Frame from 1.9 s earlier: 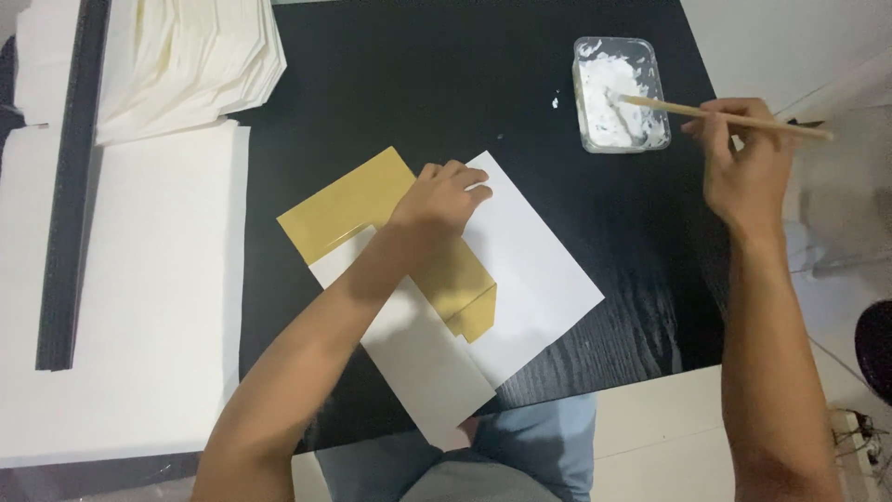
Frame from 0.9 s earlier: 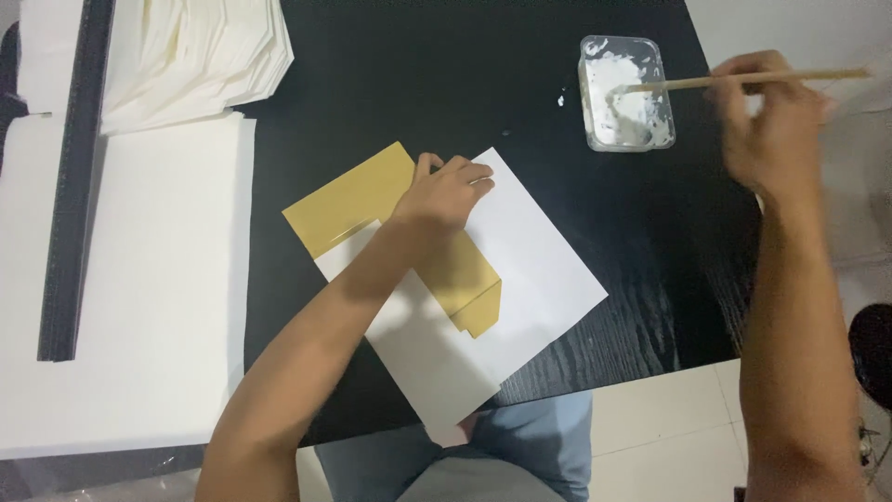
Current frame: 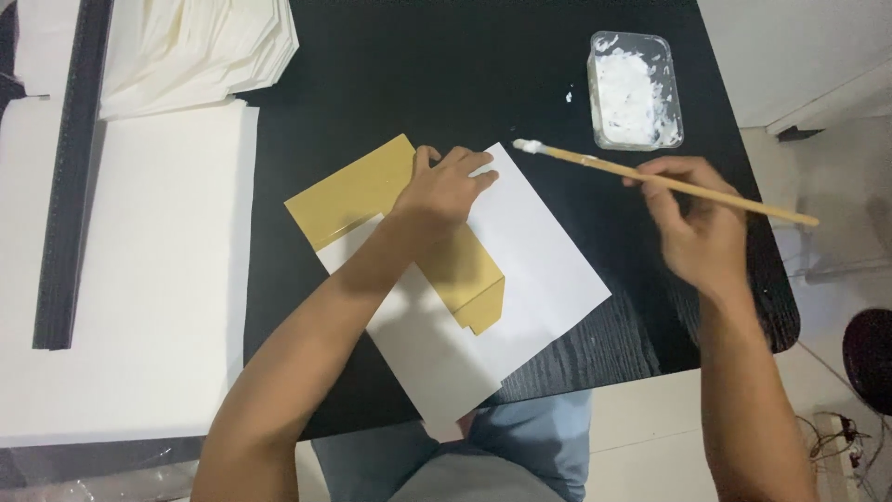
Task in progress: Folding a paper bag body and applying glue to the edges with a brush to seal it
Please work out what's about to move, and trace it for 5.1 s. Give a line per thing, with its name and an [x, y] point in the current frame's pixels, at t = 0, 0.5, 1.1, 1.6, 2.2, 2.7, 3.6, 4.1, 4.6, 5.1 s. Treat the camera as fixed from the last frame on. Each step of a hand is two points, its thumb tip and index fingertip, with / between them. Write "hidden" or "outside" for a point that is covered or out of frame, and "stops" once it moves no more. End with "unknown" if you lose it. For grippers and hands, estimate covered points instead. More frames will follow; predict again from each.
wooden glue brush: [666, 183] [632, 186] [626, 196] [631, 212] [654, 234] [674, 254] [759, 292] [692, 271] [685, 280] [705, 304]
right hand: [647, 179]/[641, 170] [608, 177]/[598, 172] [603, 178]/[588, 173] [607, 187]/[596, 180] [624, 231]/[611, 225] [645, 249]/[630, 246] [720, 286]/[706, 281] [664, 269]/[658, 258] [660, 281]/[653, 268] [677, 300]/[667, 292]

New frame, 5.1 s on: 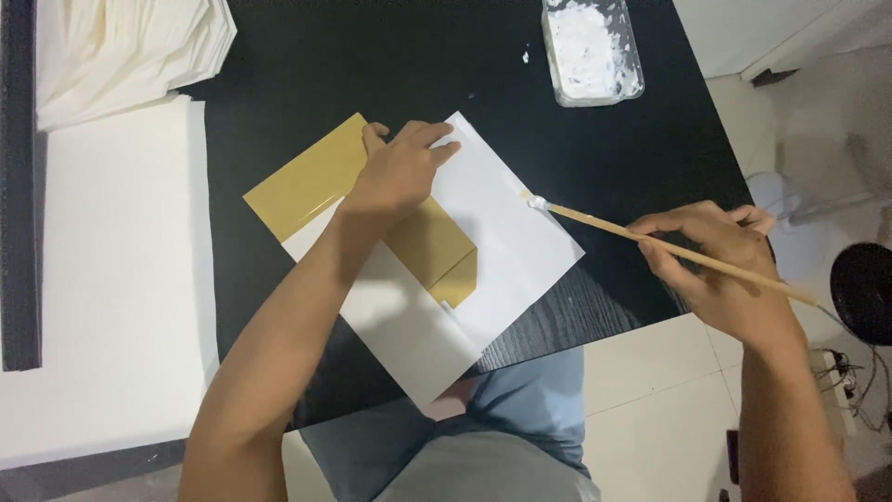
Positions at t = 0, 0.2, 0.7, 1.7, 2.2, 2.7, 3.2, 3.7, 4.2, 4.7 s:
wooden glue brush: [669, 248] [684, 259] [720, 286] [756, 130] [705, 64] [709, 66] [621, 145] [618, 165] [622, 184] [690, 207]
right hand: [641, 247]/[632, 242] [652, 257]/[642, 248] [679, 286]/[669, 274] [767, 133]/[768, 130] [668, 53]/[664, 61] [714, 47]/[711, 66] [582, 133]/[578, 132] [580, 151]/[576, 150] [581, 167]/[576, 172] [641, 192]/[640, 189]

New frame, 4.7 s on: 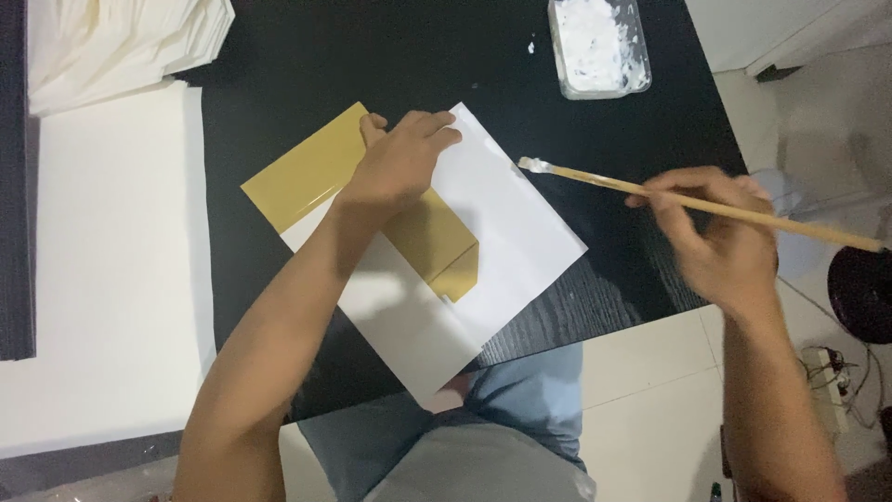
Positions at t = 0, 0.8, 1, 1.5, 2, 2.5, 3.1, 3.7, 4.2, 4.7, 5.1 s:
wooden glue brush: [700, 204] [727, 279] [736, 290] [742, 284] [756, 121] [762, 113] [741, 257] [722, 276] [657, 147] [583, 141] [576, 135]
left hand: [409, 158]/[458, 142] [396, 159]/[455, 142] [392, 163]/[454, 141] [396, 159]/[455, 140] [417, 154]/[457, 137] [400, 154]/[455, 142] [405, 167]/[455, 139] [406, 149]/[455, 142] [405, 151]/[454, 142] [427, 154]/[450, 146] [427, 154]/[451, 146]
right hand: [650, 187]/[648, 184] [678, 272]/[675, 266] [685, 287]/[681, 275] [703, 276]/[702, 271] [720, 102]/[721, 99] [720, 96]/[723, 92] [705, 265]/[704, 252] [713, 284]/[708, 270] [605, 139]/[604, 142] [541, 140]/[539, 131] [533, 132]/[532, 124]

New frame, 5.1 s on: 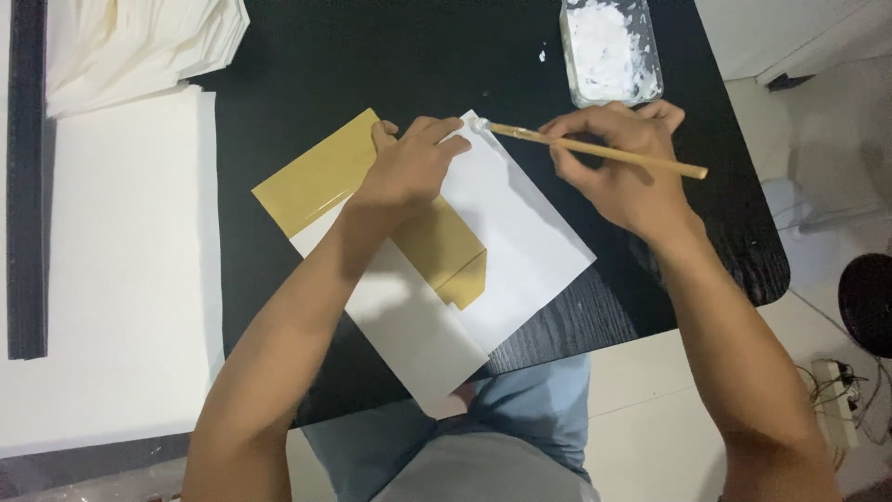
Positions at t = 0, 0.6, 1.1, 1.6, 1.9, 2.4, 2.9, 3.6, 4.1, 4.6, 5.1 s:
wooden glue brush: [590, 148] [610, 148] [624, 151] [638, 164] [616, 131] [591, 148] [675, 150] [657, 186] [633, 164] [652, 142] [633, 139]
left hand: [437, 162]/[462, 155] [415, 162]/[464, 155] [418, 161]/[464, 156] [436, 157]/[463, 155] [438, 156]/[463, 154] [440, 154]/[463, 152] [423, 159]/[466, 150] [415, 158]/[464, 155] [422, 155]/[464, 151] [415, 159]/[464, 154] [416, 161]/[464, 155]
right hand: [546, 144]/[545, 137] [560, 147]/[562, 142] [573, 150]/[574, 148] [586, 168]/[587, 160] [560, 131]/[562, 123] [548, 145]/[543, 138] [614, 151]/[603, 142] [605, 192]/[589, 183] [587, 169]/[572, 156] [602, 143]/[583, 133] [584, 148]/[568, 140]

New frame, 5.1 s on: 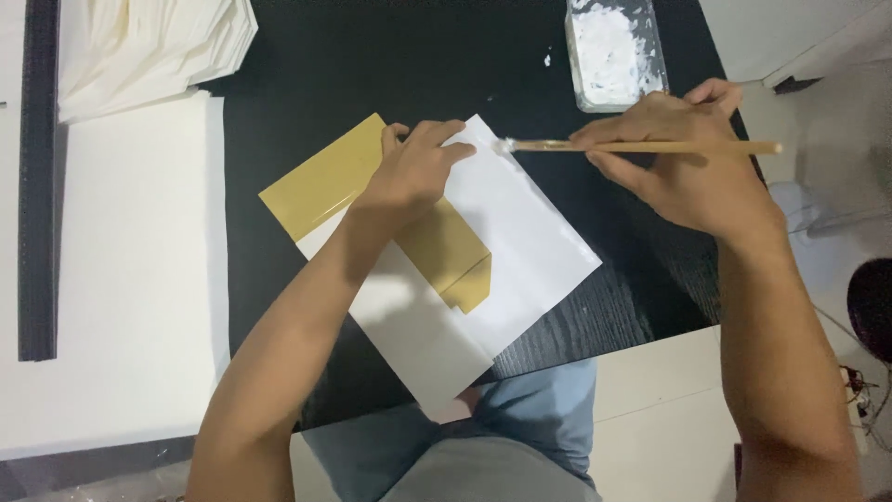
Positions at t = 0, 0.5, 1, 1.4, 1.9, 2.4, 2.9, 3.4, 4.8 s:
wooden glue brush: [637, 146] [641, 153] [640, 161] [654, 157] [695, 173] [683, 198] [680, 195] [749, 209] [700, 234]
right hand: [588, 155]/[573, 147] [593, 168]/[578, 159] [598, 175]/[580, 161] [606, 159]/[590, 147] [638, 185]/[619, 172] [635, 215]/[618, 198] [633, 208]/[617, 194] [701, 215]/[690, 201] [634, 222]/[628, 224]

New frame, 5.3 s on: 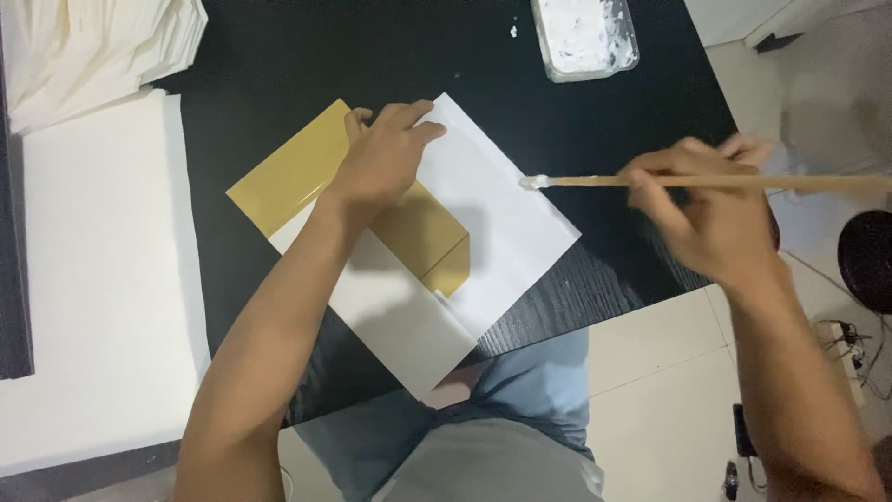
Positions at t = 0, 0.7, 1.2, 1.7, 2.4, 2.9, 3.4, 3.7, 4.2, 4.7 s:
wooden glue brush: [707, 181] [724, 204] [686, 189] [717, 194] [608, 121] [615, 152] [723, 231] [746, 227] [657, 76] [625, 100]
left hand: [382, 156]/[439, 138] [384, 150]/[437, 137] [388, 148]/[438, 137] [396, 146]/[438, 137] [413, 144]/[433, 141] [415, 142]/[433, 138] [389, 145]/[438, 139] [397, 139]/[438, 137] [406, 108]/[430, 118] [345, 262]/[398, 225]
right hand: [629, 178]/[626, 180] [645, 208]/[644, 213] [614, 188]/[612, 192] [654, 194]/[653, 192] [545, 110]/[540, 107] [551, 134]/[551, 139] [649, 226]/[645, 227] [709, 229]/[713, 219] [643, 74]/[654, 48] [613, 119]/[625, 86]

